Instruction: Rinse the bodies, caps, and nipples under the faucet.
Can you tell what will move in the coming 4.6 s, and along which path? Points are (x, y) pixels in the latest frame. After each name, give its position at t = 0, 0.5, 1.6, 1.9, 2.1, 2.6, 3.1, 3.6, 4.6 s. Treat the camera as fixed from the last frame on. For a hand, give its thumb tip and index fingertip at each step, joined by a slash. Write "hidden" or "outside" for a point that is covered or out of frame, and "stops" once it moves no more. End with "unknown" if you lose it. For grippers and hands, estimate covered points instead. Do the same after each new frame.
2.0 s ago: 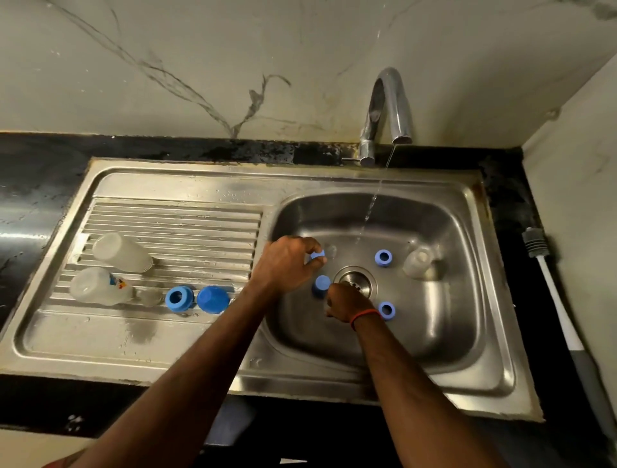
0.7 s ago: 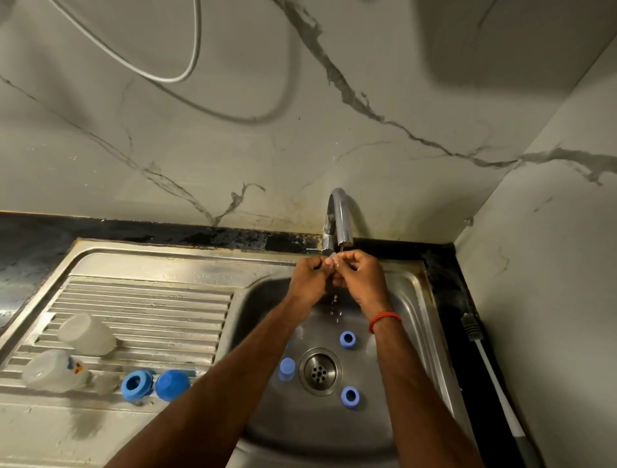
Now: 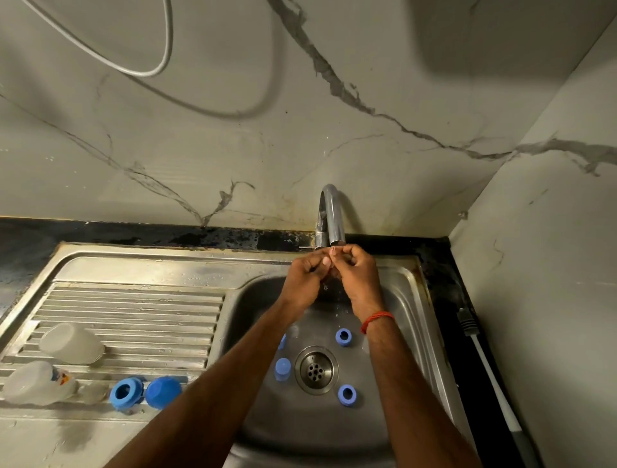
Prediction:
clear bottle nipple: (327, 254) (328, 249) (329, 252) (332, 256) (329, 250) (330, 254) (333, 249) (328, 274) (325, 279)
left hand: (327, 262)/(341, 261) (327, 256)/(327, 250) (323, 245)/(330, 255) (327, 247)/(332, 259) (327, 248)/(332, 251) (327, 249)/(330, 262) (321, 252)/(325, 255) (319, 262)/(321, 263) (296, 299)/(294, 282)
right hand: (333, 250)/(331, 250) (330, 253)/(324, 247) (327, 256)/(336, 252) (334, 253)/(332, 248) (331, 257)/(335, 251) (330, 258)/(335, 250) (331, 253)/(331, 245) (326, 262)/(340, 280) (323, 283)/(317, 274)

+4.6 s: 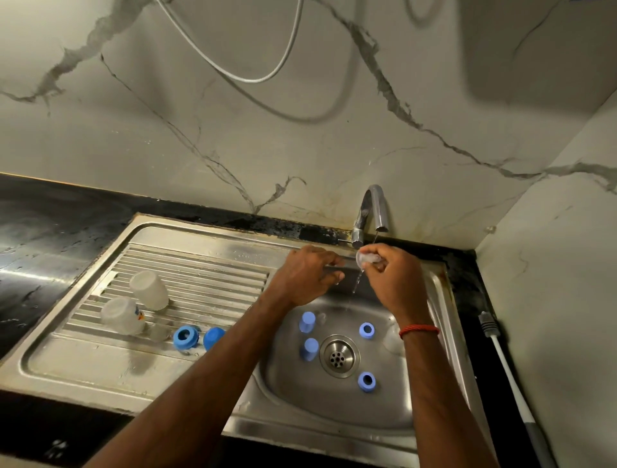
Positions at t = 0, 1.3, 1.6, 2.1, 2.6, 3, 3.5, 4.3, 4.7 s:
clear bottle nipple: (367, 259) (195, 270) (182, 292) (180, 310) stops
periwinkle blue bottle screw ring: (366, 381) (366, 381) (366, 381) (366, 381) (366, 381) (366, 381) (366, 381) (366, 351) (365, 335)
left hand: (342, 271)/(340, 259) (168, 253)/(172, 242) (145, 258)/(153, 251) (142, 259)/(149, 250) (162, 251)/(166, 241) (238, 256)/(244, 244) (301, 291)/(305, 283) (342, 318)/(343, 299) (352, 309)/(353, 296)
right hand: (366, 260)/(362, 252) (188, 278)/(182, 262) (179, 299)/(173, 287) (179, 311)/(175, 304) (193, 290)/(194, 276) (261, 282)/(265, 274) (327, 331)/(332, 333) (351, 393)/(359, 374) (364, 343)/(362, 333)

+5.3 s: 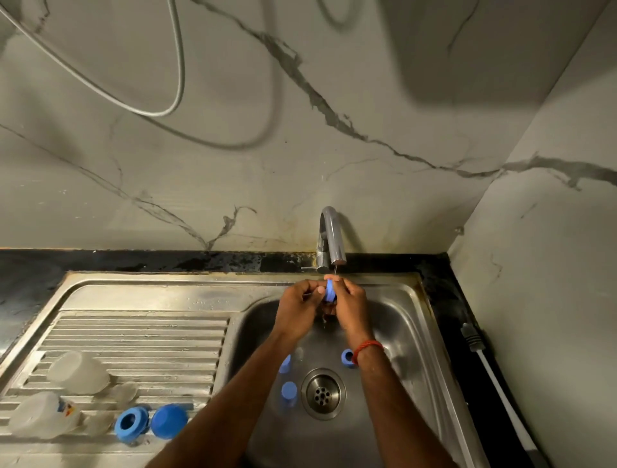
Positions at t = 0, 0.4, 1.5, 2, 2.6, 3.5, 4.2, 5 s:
periwinkle blue bottle screw ring: (330, 290) (323, 274) (329, 283) (328, 284) (328, 278) (335, 281) (336, 277) (327, 282)
left hand: (322, 289)/(329, 290) (317, 282)/(328, 282) (316, 276)/(330, 280) (314, 273)/(331, 275) (314, 267)/(334, 272) (328, 271)/(337, 275) (326, 275)/(335, 275) (313, 269)/(332, 273)
right hand: (335, 278)/(323, 280) (326, 274)/(321, 266) (335, 281)/(331, 279) (344, 298)/(334, 285) (338, 292)/(332, 277) (342, 271)/(336, 268) (339, 266)/(337, 271) (341, 298)/(337, 273)

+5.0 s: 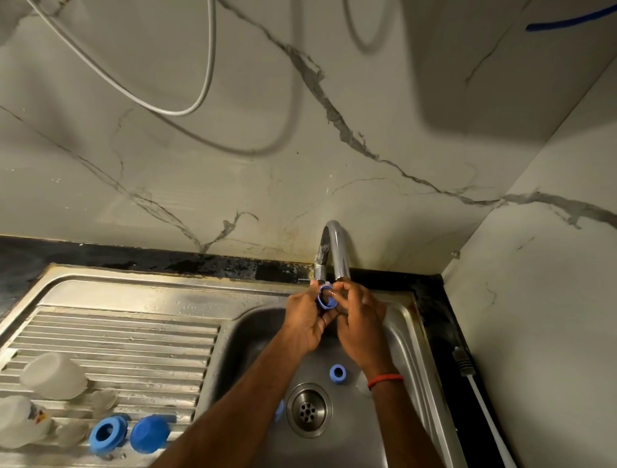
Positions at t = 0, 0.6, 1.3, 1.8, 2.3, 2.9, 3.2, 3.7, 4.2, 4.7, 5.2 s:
periwinkle blue bottle screw ring: (327, 297) (332, 300) (340, 293) (338, 292) (348, 300) (321, 330) (273, 317) (169, 342) (135, 386) (139, 396) (139, 397)
left hand: (314, 283)/(332, 289) (317, 288)/(334, 296) (328, 289)/(346, 296) (333, 294)/(342, 302) (329, 320)/(330, 321) (296, 334)/(295, 337) (252, 332)/(252, 316) (142, 322)/(140, 308) (98, 320)/(101, 310) (104, 320)/(108, 310) (159, 322)/(159, 307)
right hand: (340, 315)/(338, 289) (342, 309)/(348, 273) (350, 281)/(343, 291) (338, 281)/(327, 289) (335, 305)/(339, 290) (309, 346)/(309, 319) (261, 335)/(263, 308) (160, 359)/(153, 333) (124, 398)/(125, 372) (124, 411)/(127, 373) (178, 349)/(189, 330)

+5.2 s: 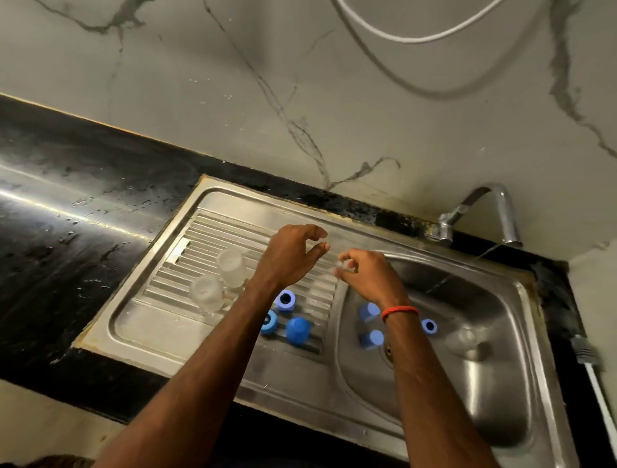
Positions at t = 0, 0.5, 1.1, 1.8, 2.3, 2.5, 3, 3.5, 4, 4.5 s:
periwinkle blue bottle cap: (373, 339) (373, 339) (372, 338) (437, 285) (460, 267) (458, 254) (462, 264) (469, 272) (461, 266) (462, 265)
left hand: (328, 244)/(323, 231) (386, 280)/(385, 273) (395, 292)/(392, 280) (440, 274)/(433, 271) (465, 266)/(470, 270) (447, 259)/(464, 268) (462, 256)/(464, 266) (470, 262)/(478, 259) (447, 254)/(450, 253) (442, 253)/(445, 257)
right hand: (334, 270)/(339, 257) (389, 310)/(396, 311) (375, 347)/(370, 329) (449, 290)/(449, 279) (479, 252)/(468, 264) (468, 251)/(461, 250) (478, 247)/(461, 258) (487, 252)/(464, 262) (460, 275)/(469, 256) (464, 267)/(474, 254)

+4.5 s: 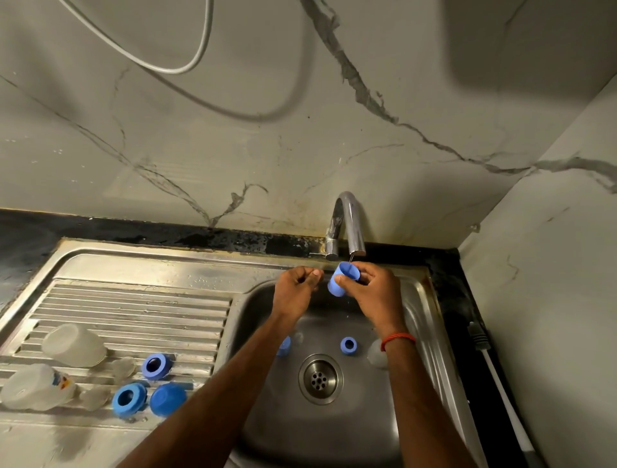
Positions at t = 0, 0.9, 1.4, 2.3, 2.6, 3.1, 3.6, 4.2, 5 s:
periwinkle blue bottle cap: (343, 278) (354, 267) (344, 277) (348, 270) (351, 275) (352, 273) (340, 297) (338, 320) (186, 343)
left hand: (317, 272)/(321, 275) (360, 270)/(355, 262) (331, 253)/(350, 275) (356, 270)/(351, 265) (321, 251)/(328, 267) (309, 252)/(319, 264) (335, 284)/(332, 295) (331, 329)/(325, 319) (178, 312)/(185, 299)
right hand: (337, 283)/(346, 266) (367, 264)/(349, 277) (339, 266)/(341, 256) (358, 259)/(341, 263) (349, 274)/(336, 271) (350, 270)/(339, 268) (336, 281)/(339, 284) (326, 331)/(328, 308) (193, 352)/(185, 321)

